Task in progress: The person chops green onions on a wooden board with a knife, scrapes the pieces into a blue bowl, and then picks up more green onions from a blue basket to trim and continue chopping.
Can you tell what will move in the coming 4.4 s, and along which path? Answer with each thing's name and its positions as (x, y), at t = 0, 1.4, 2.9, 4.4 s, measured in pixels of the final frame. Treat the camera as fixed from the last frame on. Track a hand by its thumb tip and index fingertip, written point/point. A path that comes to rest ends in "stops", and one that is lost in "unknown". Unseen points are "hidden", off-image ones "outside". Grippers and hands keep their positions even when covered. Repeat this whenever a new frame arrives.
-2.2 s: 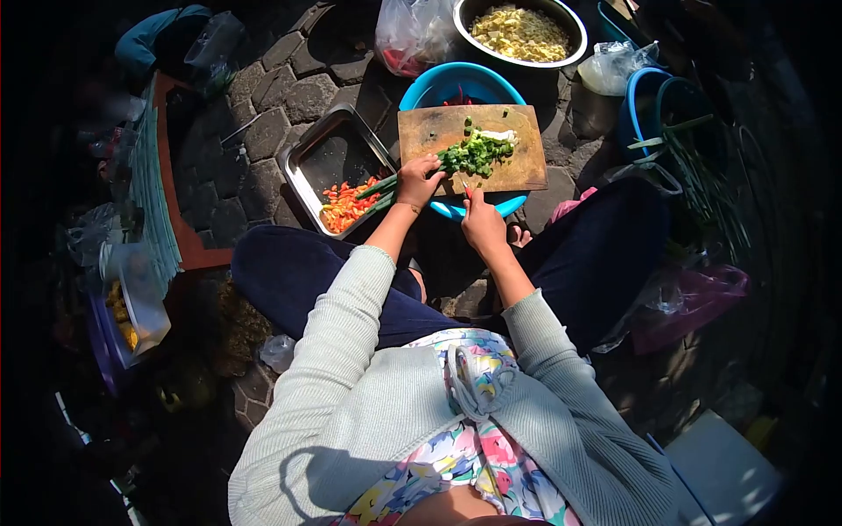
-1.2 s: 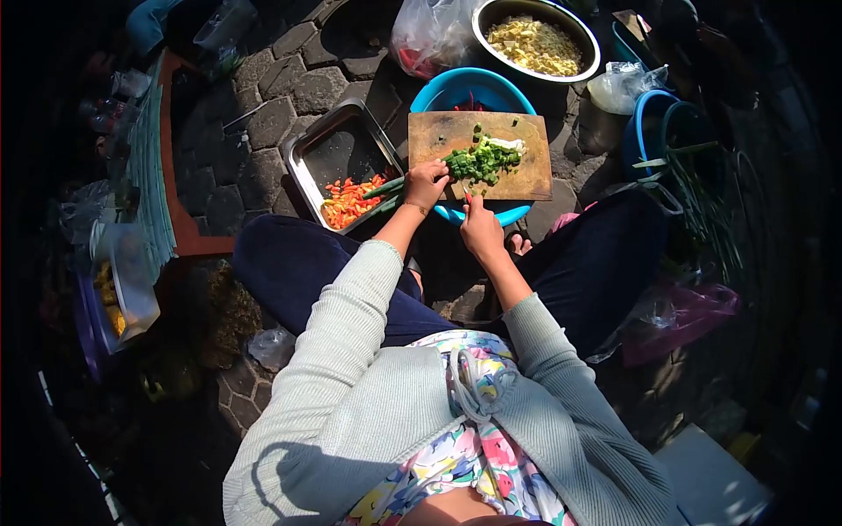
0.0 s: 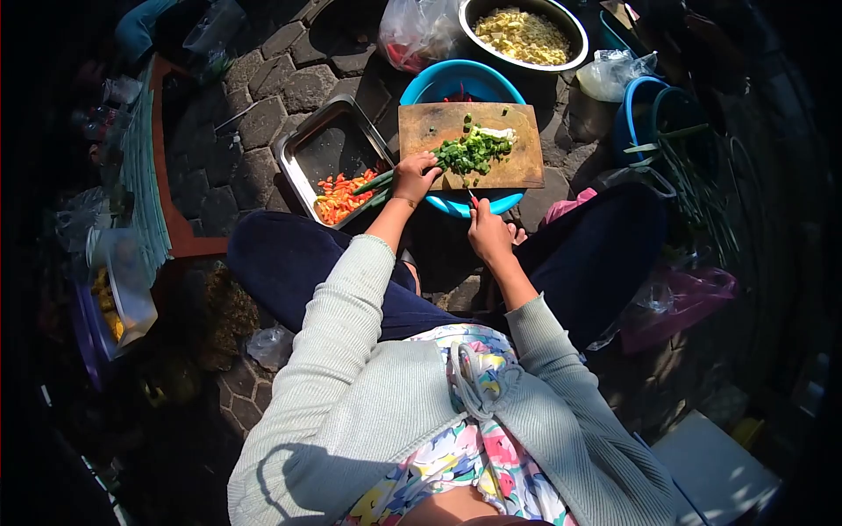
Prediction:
red-handled knife: (471, 195) (494, 191) (488, 189) (462, 176)
bunch of green onions: (397, 178) (403, 174) (420, 170) (411, 176)
right hand: (471, 211)/(481, 212) (510, 208)/(508, 196) (500, 213)/(507, 208) (469, 195)/(477, 196)

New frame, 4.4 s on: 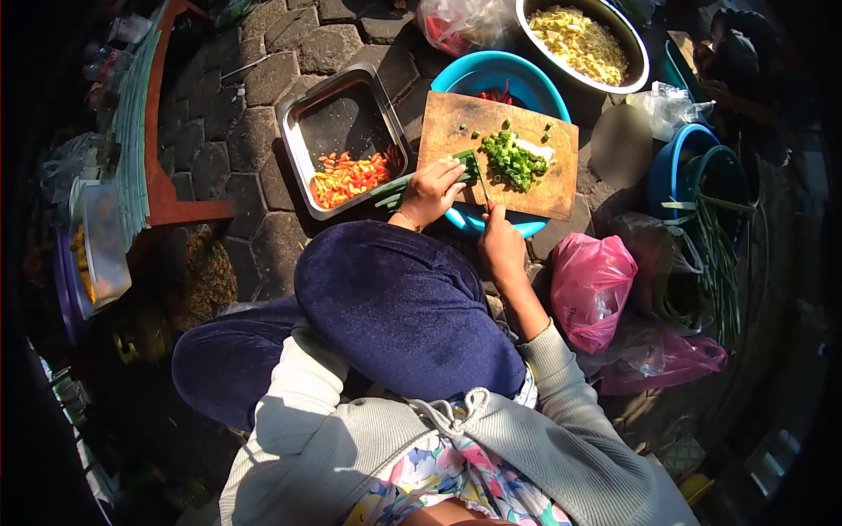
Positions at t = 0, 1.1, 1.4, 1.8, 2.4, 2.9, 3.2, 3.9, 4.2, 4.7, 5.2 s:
red-handled knife: (484, 191) (487, 194) (477, 186) (491, 216) (495, 208) (485, 194) (500, 196) (489, 190) (490, 189) (487, 197) (494, 192)
right hand: (487, 215)/(496, 218) (489, 218)/(498, 217) (481, 210)/(490, 211) (492, 238)/(502, 238) (499, 233)/(509, 233) (489, 214)/(499, 217) (501, 217)/(511, 218) (492, 216)/(501, 213) (491, 215)/(500, 213) (493, 222)/(502, 221) (495, 216)/(506, 217)

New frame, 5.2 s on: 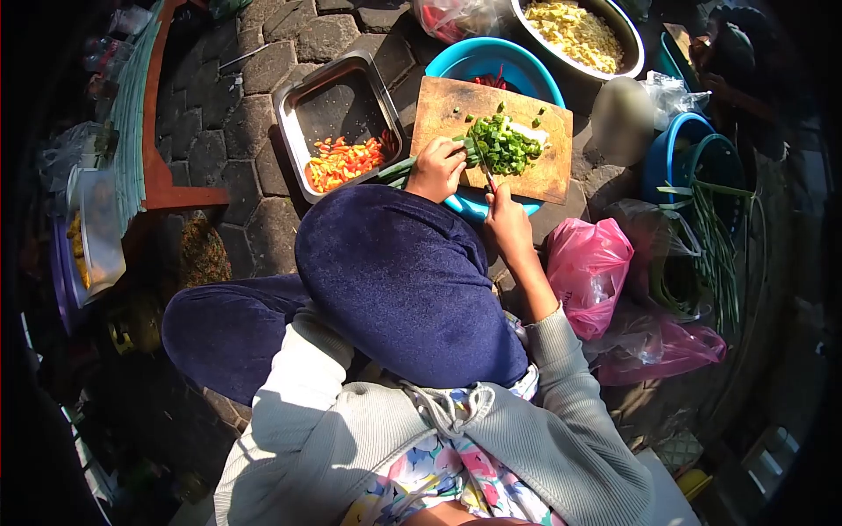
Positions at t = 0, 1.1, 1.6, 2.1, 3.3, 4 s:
red-handled knife: (488, 172) (490, 190) (469, 174) (481, 203) (581, 191) (577, 171)
right hand: (489, 197)/(500, 198) (491, 215)/(504, 215) (471, 200)/(482, 199) (486, 226)/(499, 226) (565, 206)/(579, 197) (557, 187)/(567, 178)

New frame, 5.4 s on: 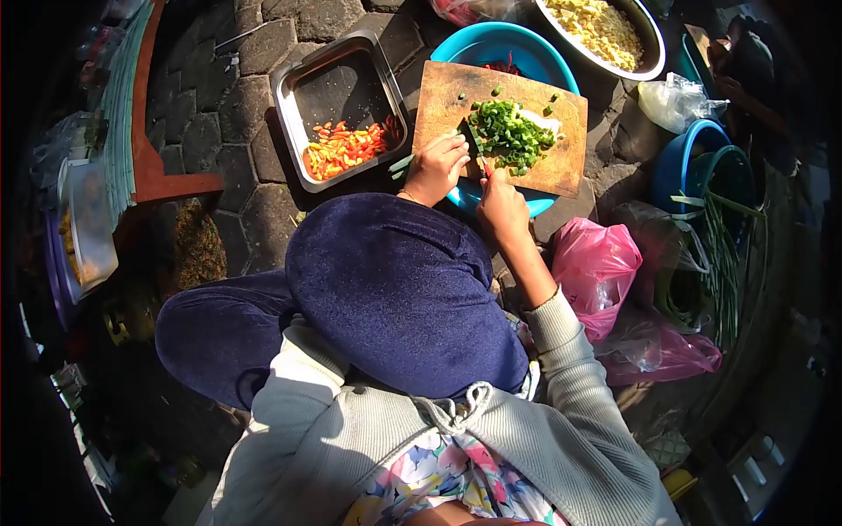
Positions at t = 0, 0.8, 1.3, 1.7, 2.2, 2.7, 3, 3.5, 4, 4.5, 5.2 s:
wooden cutting board: (500, 128) (500, 128) (500, 128) (500, 128) (524, 156) (524, 158) (526, 157) (549, 137) (664, 63) (687, 33) (512, 141)
red-handled knife: (480, 159) (492, 178) (485, 177) (491, 188) (598, 208) (600, 206) (602, 209) (621, 215) (744, 141) (746, 46) (618, 177)
bunch of green onions: (429, 155) (444, 157) (436, 162) (439, 164) (444, 164) (445, 166) (439, 161) (400, 80) (327, 72) (317, 77) (361, 81)
left hand: (466, 158)/(467, 147) (468, 163)/(471, 155) (471, 165)/(471, 154) (476, 172)/(475, 160) (477, 174)/(477, 162) (465, 170)/(480, 160) (467, 165)/(477, 154) (410, 82)/(407, 72) (334, 79)/(326, 69) (322, 83)/(314, 76) (369, 84)/(363, 73)
right hand: (485, 183)/(496, 186) (496, 203)/(509, 205) (489, 199)/(500, 202) (492, 212)/(506, 215) (576, 220)/(590, 215) (577, 207)/(579, 201) (580, 206)/(575, 203) (600, 217)/(593, 205) (714, 104)/(709, 98) (717, 38)/(724, 45) (594, 180)/(582, 168)

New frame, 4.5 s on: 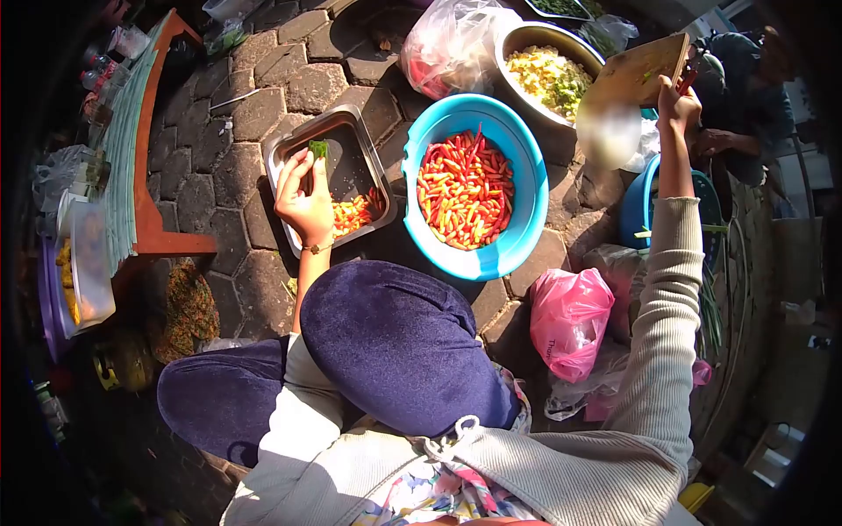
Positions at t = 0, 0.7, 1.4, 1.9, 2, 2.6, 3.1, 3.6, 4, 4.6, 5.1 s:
wooden cutting board: (634, 79) (483, 205) (470, 208) (474, 221) stops
red-handled knife: (689, 74) (582, 226) (558, 223) (552, 246) (562, 245) (494, 249) (491, 252) (485, 254) (487, 270) (484, 257) (493, 276)
bunch of green onions: (314, 155) (353, 161) (438, 229) (449, 236) stops
left hand: (319, 161)/(312, 154) (360, 163)/(355, 154) (461, 227)/(463, 221) (474, 242)/(480, 233) (476, 239)/(481, 231) (478, 243)/(476, 238) (476, 242)/(477, 234) (476, 246)/(477, 234) (473, 249)/(475, 239) stops
right hand: (662, 75)/(670, 79) (561, 233)/(549, 223) (541, 237)/(542, 235) (544, 249)/(551, 242) (549, 249)/(560, 241) (498, 277)/(504, 274) (496, 277)/(502, 281) (488, 278)/(497, 279) (488, 293)/(497, 292) (487, 283)/(496, 282) (499, 303)/(507, 303)

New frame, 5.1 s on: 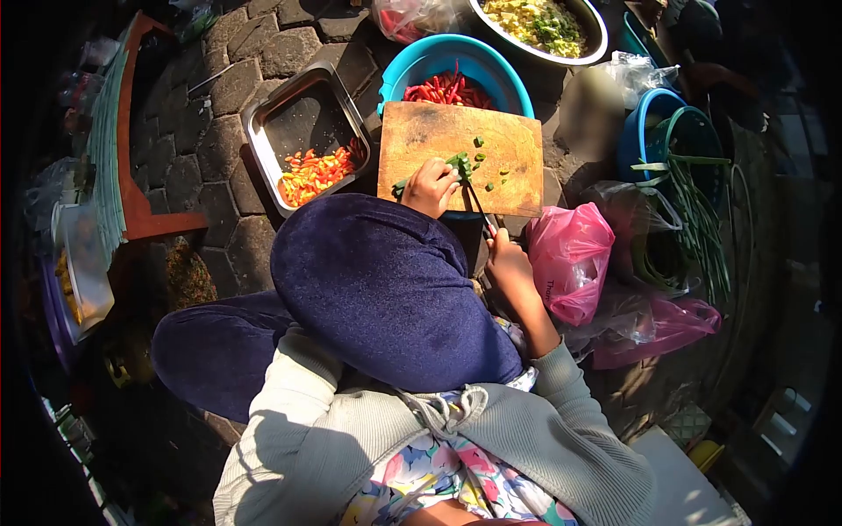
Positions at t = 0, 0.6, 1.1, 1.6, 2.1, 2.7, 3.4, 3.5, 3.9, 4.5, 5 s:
red-handled knife: (482, 213) (482, 190) (461, 186) (480, 208) (456, 185) (469, 201) (475, 217) (472, 210) (452, 187) (460, 207) (467, 225)
left hand: (454, 185)/(456, 175) (453, 184)/(453, 175) (451, 185)/(454, 177) (449, 187)/(450, 178) (449, 187)/(449, 180) (444, 186)/(445, 177) (444, 189)/(446, 181) stops
right hand: (490, 241)/(498, 241) (487, 218)/(497, 220) (466, 213)/(478, 215) (486, 235)/(496, 236) (463, 214)/(474, 215) (475, 226)/(485, 228) (480, 243)/(490, 244) (475, 233)/(486, 233) (458, 217)/(470, 217) (464, 226)/(473, 229) (473, 251)/(484, 251)

